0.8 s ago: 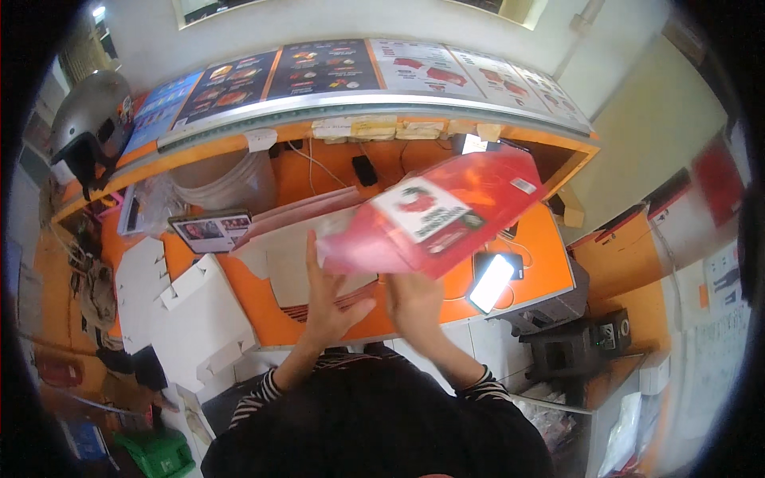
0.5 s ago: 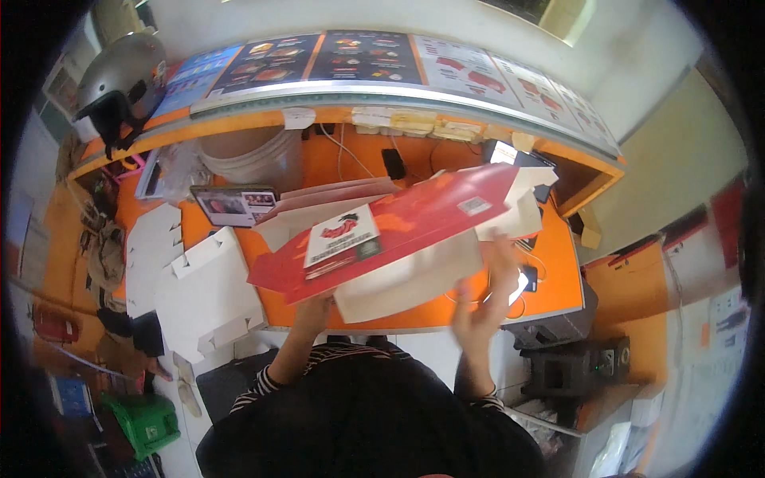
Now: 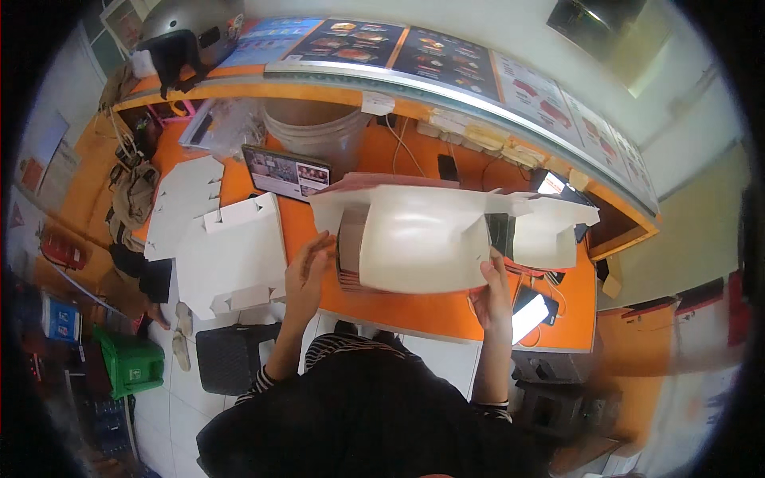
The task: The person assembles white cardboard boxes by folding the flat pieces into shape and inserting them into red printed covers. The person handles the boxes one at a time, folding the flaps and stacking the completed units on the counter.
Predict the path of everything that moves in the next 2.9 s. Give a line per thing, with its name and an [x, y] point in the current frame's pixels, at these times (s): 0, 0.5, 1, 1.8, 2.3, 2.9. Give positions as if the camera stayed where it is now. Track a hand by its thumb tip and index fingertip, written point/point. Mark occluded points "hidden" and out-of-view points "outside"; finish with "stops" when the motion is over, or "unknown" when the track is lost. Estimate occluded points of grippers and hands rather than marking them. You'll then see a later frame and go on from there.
red printed cardboard box with white interior: [416, 239] [391, 222] [389, 221] [389, 221] [390, 217] [387, 227]
left hand: [326, 255]/[328, 235] [340, 257]/[338, 232] [348, 268]/[350, 264] [343, 254]/[345, 245] [348, 256]/[340, 204] [353, 262]/[345, 218]
right hand: [483, 264]/[482, 249] [451, 247]/[452, 228] [449, 271]/[447, 256] [438, 204]/[443, 212] [438, 216]/[441, 219] [516, 227]/[531, 223]

